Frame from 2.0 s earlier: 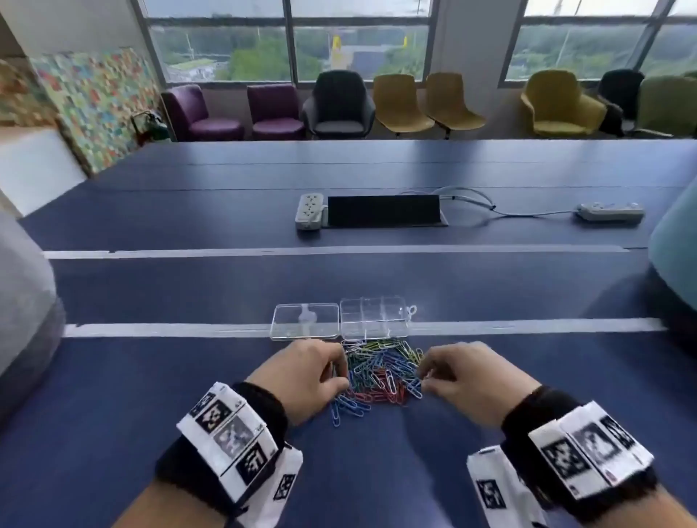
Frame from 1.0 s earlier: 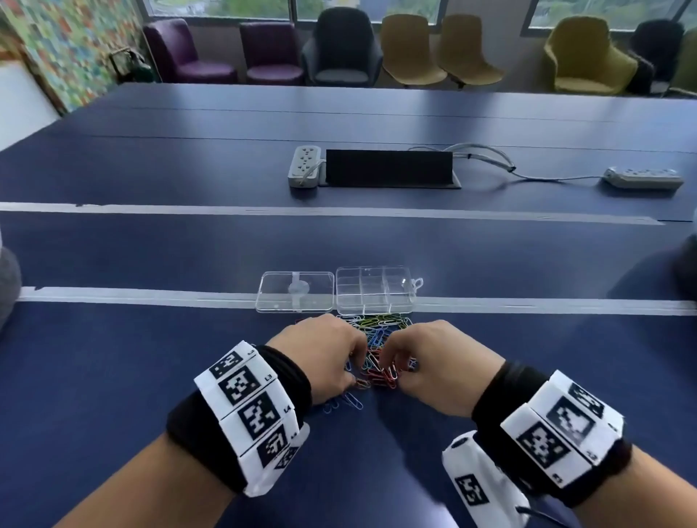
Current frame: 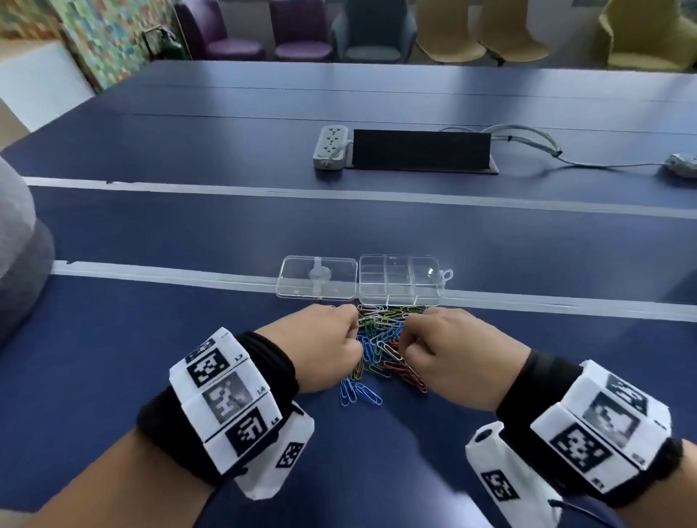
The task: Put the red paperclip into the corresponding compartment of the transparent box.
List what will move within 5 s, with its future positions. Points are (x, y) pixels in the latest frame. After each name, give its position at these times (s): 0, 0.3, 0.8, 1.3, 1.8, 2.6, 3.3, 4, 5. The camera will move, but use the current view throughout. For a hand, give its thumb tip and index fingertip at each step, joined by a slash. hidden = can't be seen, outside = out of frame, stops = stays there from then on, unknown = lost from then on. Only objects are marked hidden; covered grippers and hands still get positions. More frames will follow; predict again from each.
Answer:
red paperclip: hidden hidden (442, 374) (441, 374) (440, 291) hidden hidden hidden hidden
bunch of red paperclips: (405, 372) (405, 372) (405, 372) (419, 377) (425, 380) (436, 313) (430, 292) (434, 289) (428, 286)
left hand: (358, 336)/(352, 346) (374, 359)/(370, 356) (377, 347)/(390, 350) (409, 370)/(414, 364) (415, 374)/(401, 369) (428, 304)/(430, 311) (423, 281)/(415, 289) (426, 272)/(452, 271) (397, 334)/(405, 335)
right hand: (402, 340)/(397, 350) (393, 351)/(397, 355) (449, 358)/(418, 363) (442, 379)/(453, 382) (446, 294)/(458, 299) (444, 268)/(418, 261) (454, 303)/(442, 305) (474, 280)/(452, 270) (468, 332)/(450, 329)

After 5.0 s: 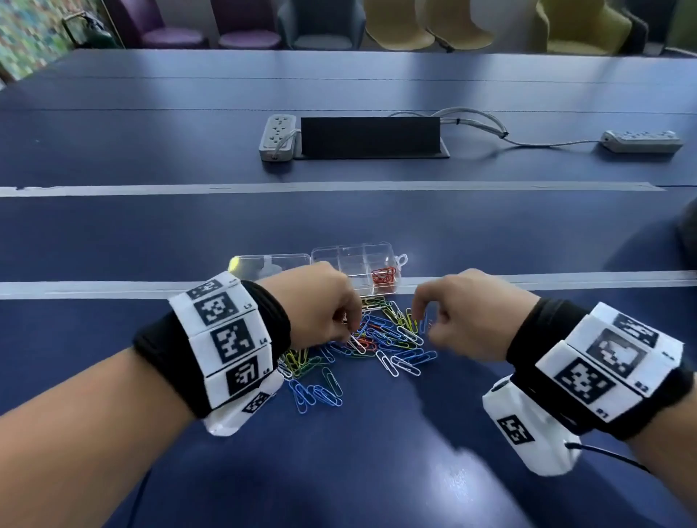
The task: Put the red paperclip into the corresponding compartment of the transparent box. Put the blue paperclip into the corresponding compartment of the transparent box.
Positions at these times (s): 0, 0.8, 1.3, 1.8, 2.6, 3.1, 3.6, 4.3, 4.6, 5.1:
red paperclip: hidden hidden (348, 368) (353, 364) (394, 274) hidden hidden hidden hidden hidden
left hand: (354, 329)/(363, 329) (357, 347)/(368, 344) (349, 340)/(353, 341) (356, 364)/(367, 362) (391, 267)/(395, 270) (379, 264)/(399, 261) (375, 271)/(395, 276) (329, 396)/(330, 378) (321, 397)/(322, 389) (311, 355)/(312, 376)
right hand: (426, 320)/(408, 318) (367, 321)/(392, 321) (391, 289)/(393, 298) (371, 266)/(368, 259) (416, 274)/(400, 270) (418, 301)/(406, 294) (417, 307)/(397, 310) (418, 351)/(402, 353) (420, 335)/(395, 337) (402, 351)/(392, 345)

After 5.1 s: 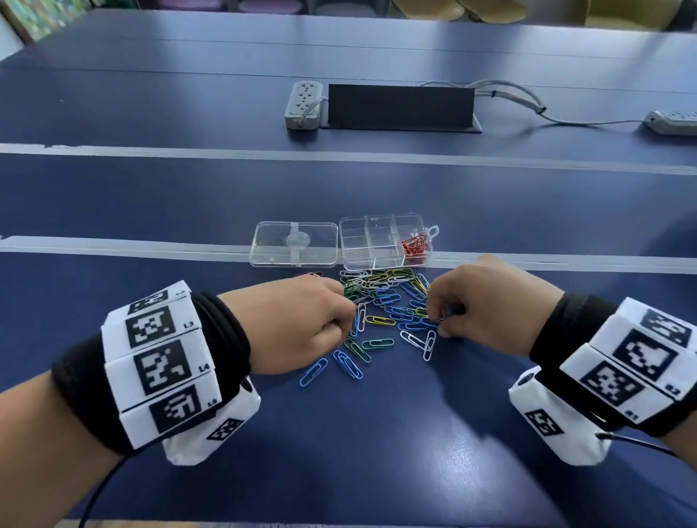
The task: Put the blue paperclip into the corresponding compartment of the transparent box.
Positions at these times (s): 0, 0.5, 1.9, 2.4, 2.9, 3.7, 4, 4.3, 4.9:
bunch of blue paperclips: (335, 366) (319, 365) (348, 376) (344, 283) (387, 248) stops
left hand: (341, 320)/(342, 340) (329, 359)/(313, 357) (353, 371)/(355, 368) (363, 279)/(356, 288) (389, 225)/(387, 221) (379, 224)/(411, 220) (366, 226)/(394, 234) (356, 237)/(365, 245) (345, 310)/(360, 303)
right hand: (431, 322)/(421, 316) (423, 316)/(412, 316) (399, 280)/(381, 283) (379, 232)/(362, 221) (417, 214)/(386, 213) (423, 216)/(396, 213) (420, 215)/(395, 221) (386, 215)/(372, 224) (396, 307)/(395, 313)

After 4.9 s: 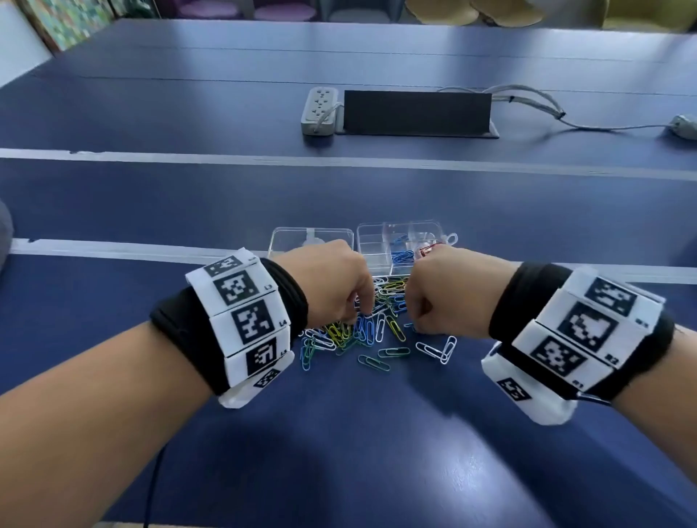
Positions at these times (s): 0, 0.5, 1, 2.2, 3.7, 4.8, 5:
bunch of blue paperclips: (364, 326) (371, 326) (374, 305) (381, 292) (382, 334) (404, 246) (404, 250)
bunch of blue paperclips: (412, 326) (420, 329) (422, 298) (415, 282) (410, 241) hidden hidden
left hand: (360, 316)/(375, 310) (368, 318)/(377, 324) (368, 297)/(389, 309) (384, 282)/(373, 290) (377, 340)/(365, 334) (411, 227)/(421, 209) (398, 222)/(424, 213)
right hand: (413, 314)/(411, 321) (424, 325)/(430, 335) (433, 278)/(412, 294) (424, 275)/(395, 277) (410, 240)/(397, 239) (457, 270)/(434, 277) (428, 295)/(427, 289)

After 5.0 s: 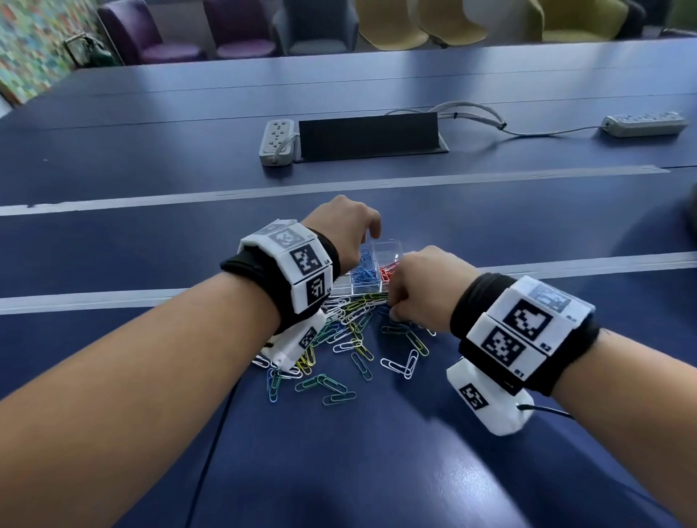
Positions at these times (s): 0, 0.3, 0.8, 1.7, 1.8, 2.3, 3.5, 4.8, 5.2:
blue paperclip: (392, 317) (390, 314) (398, 319) (374, 276) (360, 257) (355, 250) hidden hidden hidden
blue paperclip: hidden hidden hidden hidden hidden hidden (238, 353) (250, 327) (270, 315)
left hand: (354, 244)/(379, 232) (356, 242)/(382, 231) (337, 319)/(333, 316) (332, 322)/(331, 328) (328, 323)/(324, 329) (291, 302)/(313, 313) (243, 374)/(231, 366) (262, 333)/(260, 340) (278, 311)/(253, 329)
right hand: (389, 311)/(389, 305) (399, 298)/(400, 306) (407, 306)/(382, 315) (379, 281)/(372, 285) (369, 255)/(358, 258) (356, 240)/(350, 244) (298, 307)/(269, 310) (293, 290)/(276, 297) (360, 246)/(352, 244)

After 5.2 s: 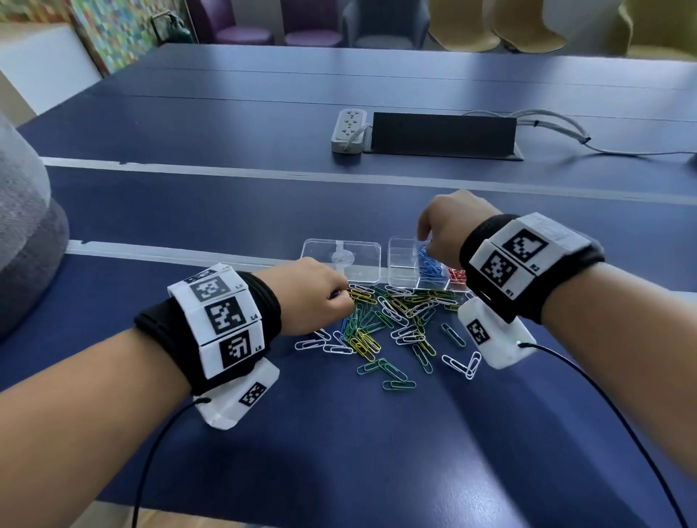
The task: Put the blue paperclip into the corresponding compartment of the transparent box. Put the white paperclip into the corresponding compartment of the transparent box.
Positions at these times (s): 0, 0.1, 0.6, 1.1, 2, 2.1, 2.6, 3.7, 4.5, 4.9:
blue paperclip: (340, 294) (339, 294) (357, 276) (420, 251) (437, 255) hidden hidden hidden hidden hidden
left hand: (347, 291)/(324, 305) (352, 295)/(335, 306) (355, 273)/(337, 293) (415, 243)/(398, 264) (442, 270)/(454, 239) (437, 257)/(454, 234) (363, 278)/(360, 277) (348, 315)/(356, 302) (346, 299)/(341, 307) (353, 283)/(371, 287)
right hand: (432, 241)/(421, 239) (429, 241)/(413, 232) (438, 232)/(416, 236) (456, 236)/(425, 240) (473, 255)/(447, 249) (472, 258)/(444, 252) (439, 259)/(412, 264) (366, 317)/(353, 318) (409, 299)/(405, 303) (398, 309)/(400, 316)

